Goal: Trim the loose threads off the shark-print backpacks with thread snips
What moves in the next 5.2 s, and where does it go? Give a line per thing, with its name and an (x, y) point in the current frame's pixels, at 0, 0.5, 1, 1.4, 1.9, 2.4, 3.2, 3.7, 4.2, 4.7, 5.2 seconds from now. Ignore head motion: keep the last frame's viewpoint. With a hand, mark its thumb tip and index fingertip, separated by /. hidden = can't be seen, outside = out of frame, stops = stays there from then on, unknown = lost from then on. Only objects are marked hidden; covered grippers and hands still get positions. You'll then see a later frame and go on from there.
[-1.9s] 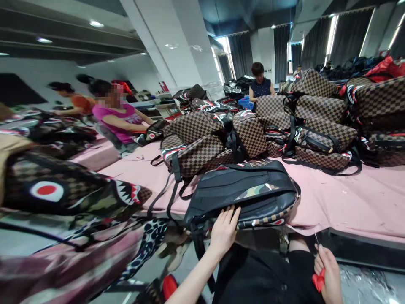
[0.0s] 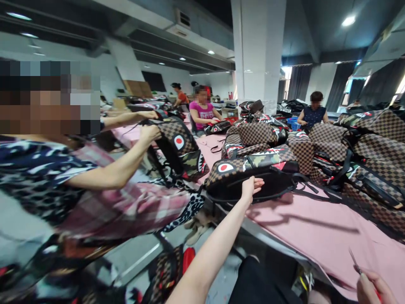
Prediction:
red-handled thread snips: hidden hidden (358, 300) outside outside (404, 214) (369, 213) outside outside outside (392, 181)
checkered shark-print backpack: (252, 177) (253, 182) (275, 198) (333, 200) (359, 200) (363, 200) (360, 201) (362, 212) (372, 220) (357, 216) (359, 220)
left hand: (253, 175)/(261, 181) (222, 194)/(210, 184) (232, 200)/(219, 179) (312, 205)/(314, 179) (352, 176)/(347, 176) (363, 174)/(355, 180) (312, 135)/(316, 137) (363, 215)/(378, 199) (349, 175)/(352, 163) (350, 168)/(352, 170) (352, 168)/(350, 171)

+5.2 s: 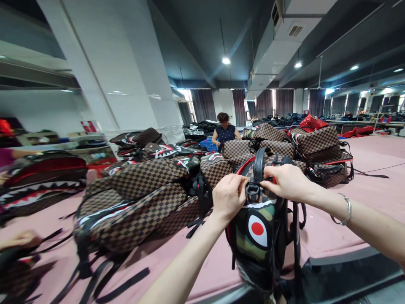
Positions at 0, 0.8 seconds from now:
left hand: (246, 181)/(247, 183) (236, 179)/(236, 186)

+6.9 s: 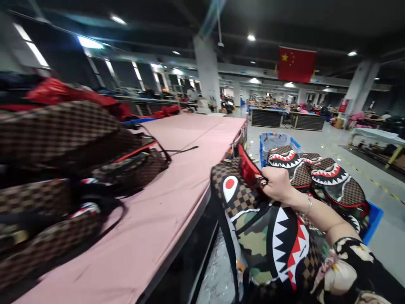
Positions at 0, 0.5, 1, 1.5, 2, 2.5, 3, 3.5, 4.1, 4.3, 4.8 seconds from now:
red-handled thread snips: hidden hidden (184, 274) (173, 288) (170, 285) (172, 283) (163, 290) (157, 288) outside outside outside
checkered shark-print backpack: (269, 236) outside outside hidden hidden outside outside outside hidden hidden hidden

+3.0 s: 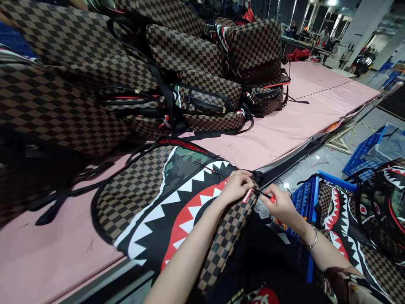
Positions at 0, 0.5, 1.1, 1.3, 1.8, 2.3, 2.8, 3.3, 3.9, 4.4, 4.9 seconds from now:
red-handled thread snips: (268, 197) (264, 191) (268, 214) (267, 220) (261, 227) (268, 186) (260, 186) (255, 191) (250, 198) (261, 195) (264, 195)
checkered shark-print backpack: (176, 211) (177, 210) (177, 209) (175, 211) (171, 213) (173, 215) (176, 214) (177, 215) (177, 216) (177, 224) (175, 226)
left hand: (251, 185)/(251, 188) (250, 181)/(251, 184) (239, 209)/(244, 206) (239, 210)/(245, 209) (237, 218)/(244, 215) (250, 238)/(248, 215) (235, 237)/(234, 214) (235, 236)/(233, 215) (236, 237)/(234, 216) (219, 264)/(224, 237) (240, 216)/(242, 220)
right hand: (263, 197)/(266, 196) (259, 192)/(261, 193) (264, 205)/(259, 215) (261, 209)/(258, 220) (254, 213)/(252, 223) (267, 190)/(264, 185) (260, 190)/(256, 189) (257, 193)/(253, 193) (251, 200)/(247, 201) (258, 202)/(257, 200) (260, 204)/(264, 202)

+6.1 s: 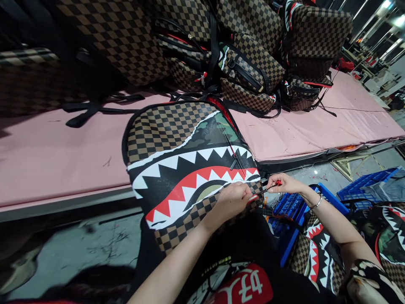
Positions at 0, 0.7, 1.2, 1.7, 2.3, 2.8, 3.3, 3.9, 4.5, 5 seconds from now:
red-handled thread snips: (272, 186) (272, 184) (264, 188) (265, 184) (263, 189) (260, 191) (261, 191) (260, 191) (262, 191) (258, 191)
left hand: (250, 193)/(248, 200) (242, 184)/(241, 189) (240, 181)/(239, 185) (237, 180)/(237, 184) (237, 180)/(237, 184) (238, 180)/(236, 184) (237, 180)/(236, 184) (236, 180)/(236, 184) (235, 179)/(235, 183) (232, 177)/(231, 181)
right hand: (269, 193)/(268, 191) (268, 192)/(267, 190) (259, 198)/(258, 195) (260, 194)/(259, 191) (259, 197)/(258, 195) (254, 200)/(254, 197) (256, 199)/(255, 196) (254, 201)/(254, 198) (254, 200)/(255, 197) (253, 199)/(252, 195)

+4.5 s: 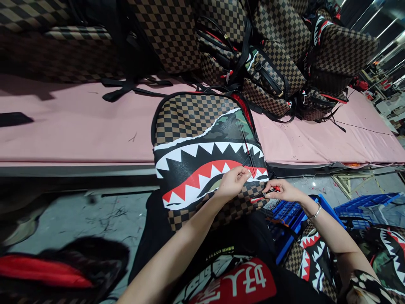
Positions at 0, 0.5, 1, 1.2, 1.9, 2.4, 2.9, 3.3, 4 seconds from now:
red-handled thread snips: (272, 190) (269, 189) (246, 128) (243, 125) (243, 125) (273, 196) (271, 189) (266, 175) (216, 202)
checkered shark-print backpack: (209, 164) (209, 165) (211, 172) (210, 167) (212, 164) (215, 167) (227, 165) (230, 134) (222, 138)
left hand: (250, 174)/(248, 178) (247, 172)/(245, 176) (234, 144)/(238, 142) (227, 120)/(230, 117) (233, 114)/(235, 118) (193, 215)/(194, 180) (216, 226)/(192, 183) (238, 204)/(235, 185) (113, 189)/(120, 182)
right hand: (265, 197)/(264, 195) (264, 196)/(262, 192) (245, 130)/(246, 129) (242, 126)/(241, 125) (242, 125)/(241, 124) (278, 183)/(276, 186) unknown

